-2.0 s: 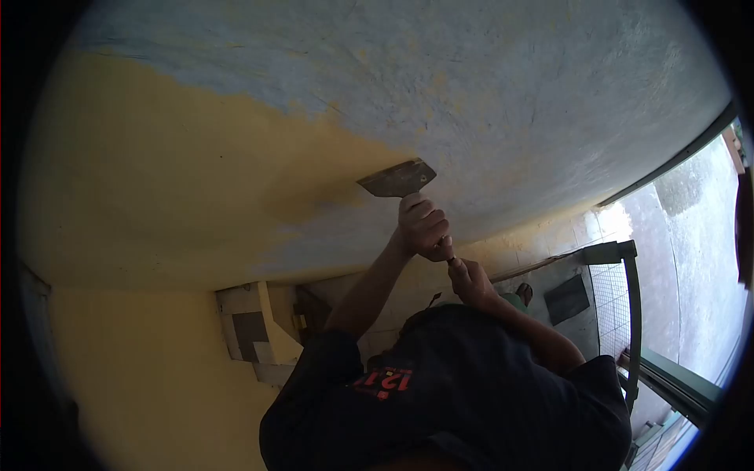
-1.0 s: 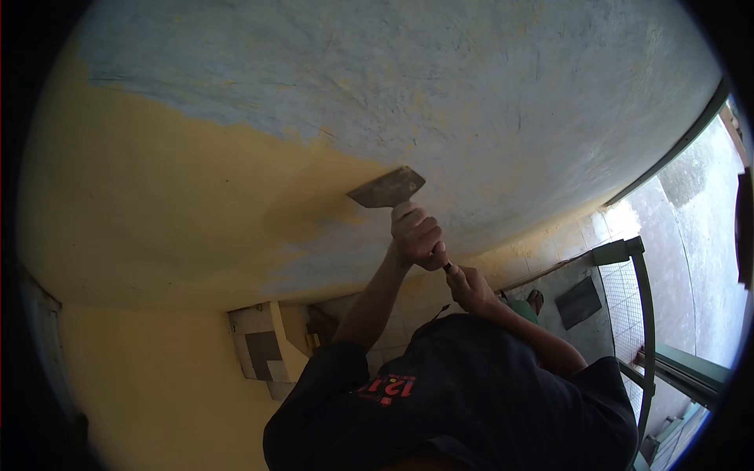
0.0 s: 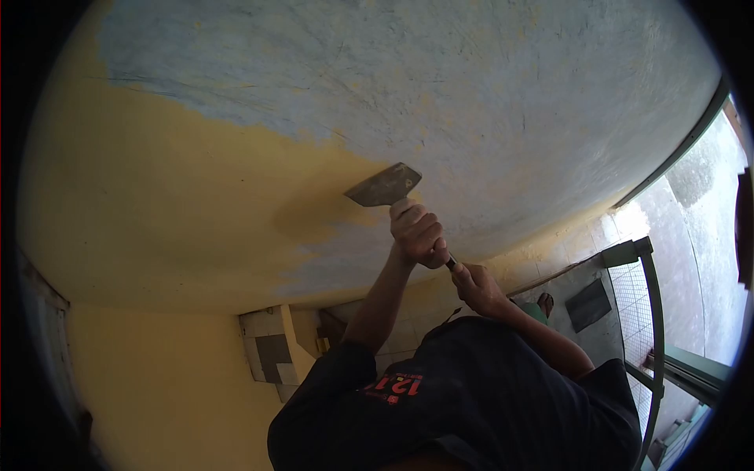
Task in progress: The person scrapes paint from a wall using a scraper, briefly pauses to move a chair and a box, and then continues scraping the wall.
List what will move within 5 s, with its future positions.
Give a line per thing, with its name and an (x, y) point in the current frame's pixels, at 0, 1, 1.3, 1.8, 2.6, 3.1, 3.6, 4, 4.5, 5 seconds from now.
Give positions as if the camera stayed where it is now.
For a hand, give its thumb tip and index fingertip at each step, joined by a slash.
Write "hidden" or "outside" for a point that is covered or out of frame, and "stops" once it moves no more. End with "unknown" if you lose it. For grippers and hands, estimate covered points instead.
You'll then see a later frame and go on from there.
paint scraper with yellow and black handle: (396, 200) (394, 199) (392, 199) (341, 190) (419, 229) (415, 229) (417, 230) (413, 227) stops
left hand: (443, 237)/(430, 238) (444, 235)/(431, 235) (444, 236)/(429, 237) (407, 232)/(393, 231) (457, 244)/(446, 251) stops
right hand: (456, 263)/(459, 288) (456, 262)/(462, 286) (455, 264)/(461, 289) (433, 260)/(443, 279) (462, 275)/(466, 281) (461, 271)/(464, 283) (456, 274)/(460, 285) (460, 270)/(463, 280) (454, 268)/(460, 284) (455, 270)/(461, 287)

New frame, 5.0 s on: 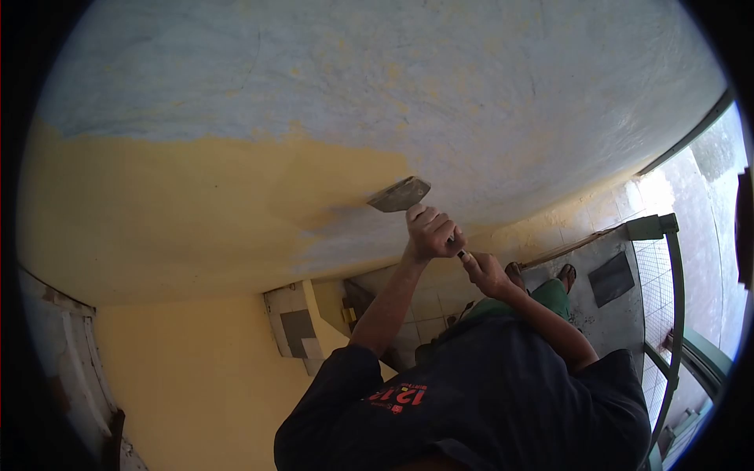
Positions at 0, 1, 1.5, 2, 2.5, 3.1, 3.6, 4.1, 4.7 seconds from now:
paint scraper with yellow and black handle: (411, 207) (404, 208) (422, 211) (409, 207) (383, 203) (338, 194) (396, 213) (304, 187) (410, 212)
left hand: (456, 225)/(445, 234) (452, 229)/(440, 238) (468, 228)/(454, 239) (459, 223)/(446, 234) (440, 218)/(428, 231) (401, 209)/(389, 222) (450, 241)/(434, 248) (371, 206)/(360, 212) (462, 239)/(448, 246)
right hand: (461, 255)/(469, 272) (461, 260)/(468, 276) (476, 259)/(483, 273) (469, 253)/(478, 266) (452, 249)/(463, 260) (421, 238)/(436, 247) (463, 270)/(470, 285) (403, 234)/(417, 245) (471, 267)/(477, 276)

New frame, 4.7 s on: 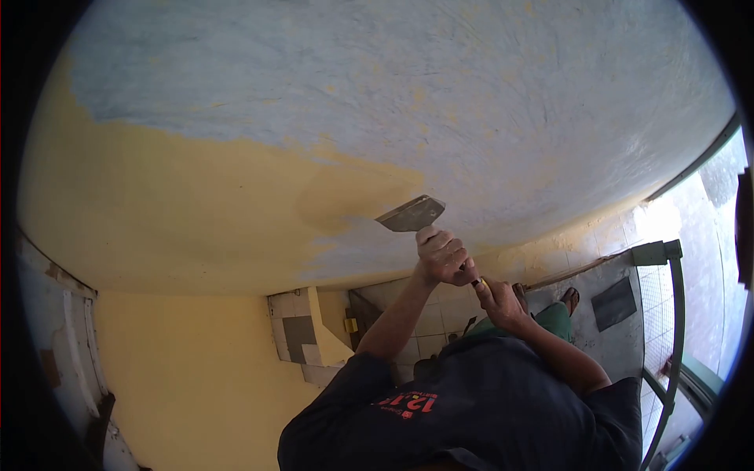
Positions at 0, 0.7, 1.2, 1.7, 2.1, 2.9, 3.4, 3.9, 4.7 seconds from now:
paint scraper with yellow and black handle: (422, 227) (277, 186) (427, 231) (414, 210) (267, 186) (422, 213) (408, 207) (311, 220) (374, 203)
left hand: (469, 256)/(455, 261) (347, 206)/(343, 202) (474, 258)/(461, 265) (466, 239)/(454, 241) (350, 211)/(343, 206) (467, 243)/(455, 246) (462, 239)/(449, 239) (383, 255)/(382, 242) (430, 243)/(415, 243)
right hand: (477, 283)/(482, 293) (386, 231)/(405, 239) (480, 286)/(485, 296) (471, 264)/(475, 275) (391, 238)/(411, 248) (473, 271)/(478, 288) (470, 264)/(476, 277) (428, 270)/(440, 270) (458, 279)/(463, 296)

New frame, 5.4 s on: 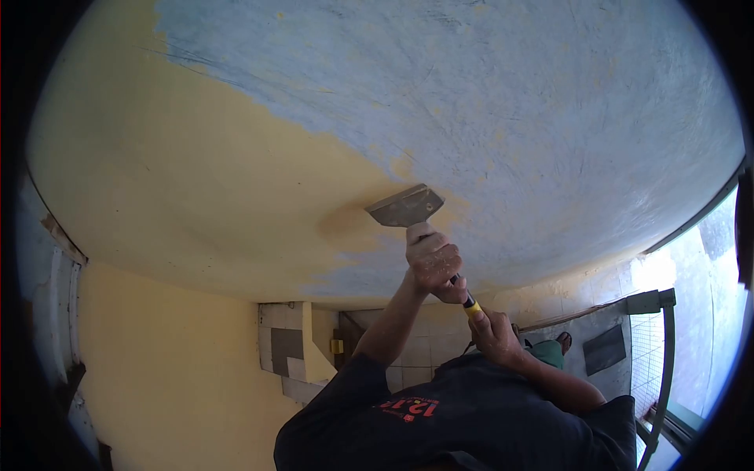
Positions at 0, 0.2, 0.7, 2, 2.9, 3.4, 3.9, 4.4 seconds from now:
paint scraper with yellow and black handle: (416, 224) (395, 208) (402, 213) (439, 214) (484, 194) (484, 187) (485, 176) (487, 173)
left hand: (466, 272)/(447, 269) (451, 259)/(432, 255) (455, 267)/(433, 264) (487, 276)/(463, 269) (513, 275)/(494, 264) (516, 272)/(491, 261) (518, 267)/(495, 256) (519, 269)/(497, 255)
right hand: (475, 311)/(473, 328) (468, 298)/(468, 319) (468, 309)/(466, 332) (500, 315)/(491, 337) (524, 307)/(506, 333) (531, 305)/(511, 333) stops

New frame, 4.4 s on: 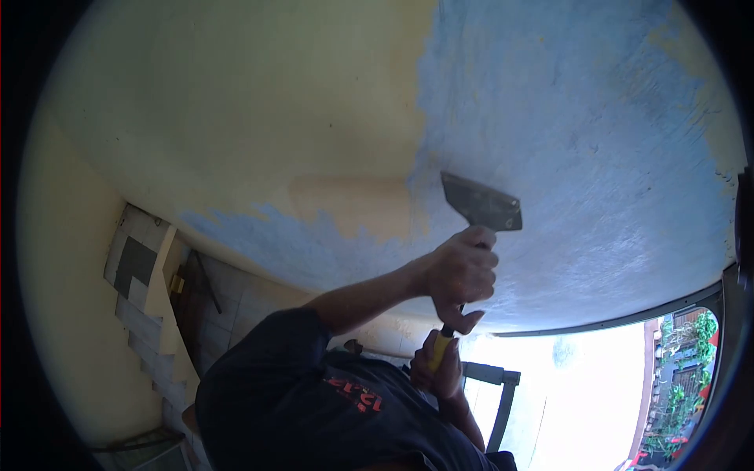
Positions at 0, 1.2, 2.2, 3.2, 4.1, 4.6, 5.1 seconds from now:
paint scraper with yellow and black handle: (479, 226) (482, 227) (474, 237) (468, 230) (466, 222) (460, 235) (462, 236)
left hand: (479, 309)/(464, 291) (478, 311)/(463, 296) (475, 311)/(460, 297) (471, 308)/(455, 293) (468, 306)/(454, 290) (464, 310)/(449, 295) (463, 309)/(448, 296)

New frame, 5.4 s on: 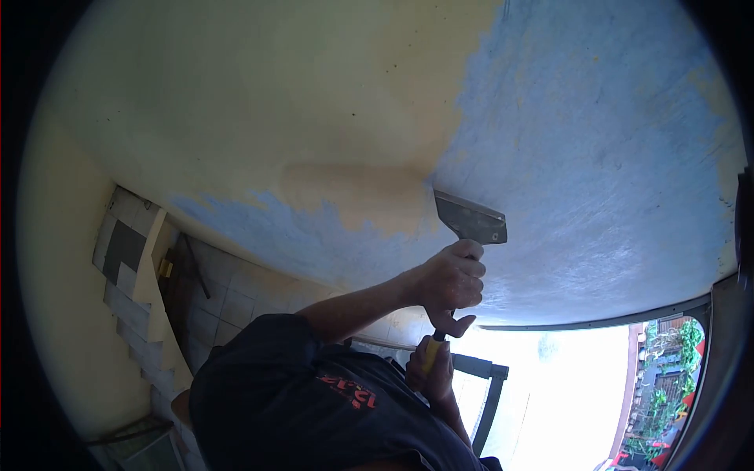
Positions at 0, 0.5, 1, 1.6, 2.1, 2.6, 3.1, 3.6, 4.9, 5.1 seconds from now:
paint scraper with yellow and black handle: (468, 239) (475, 229) (472, 235) (478, 227) (472, 235) (472, 234) (473, 232) (476, 218) (465, 239) (463, 245)

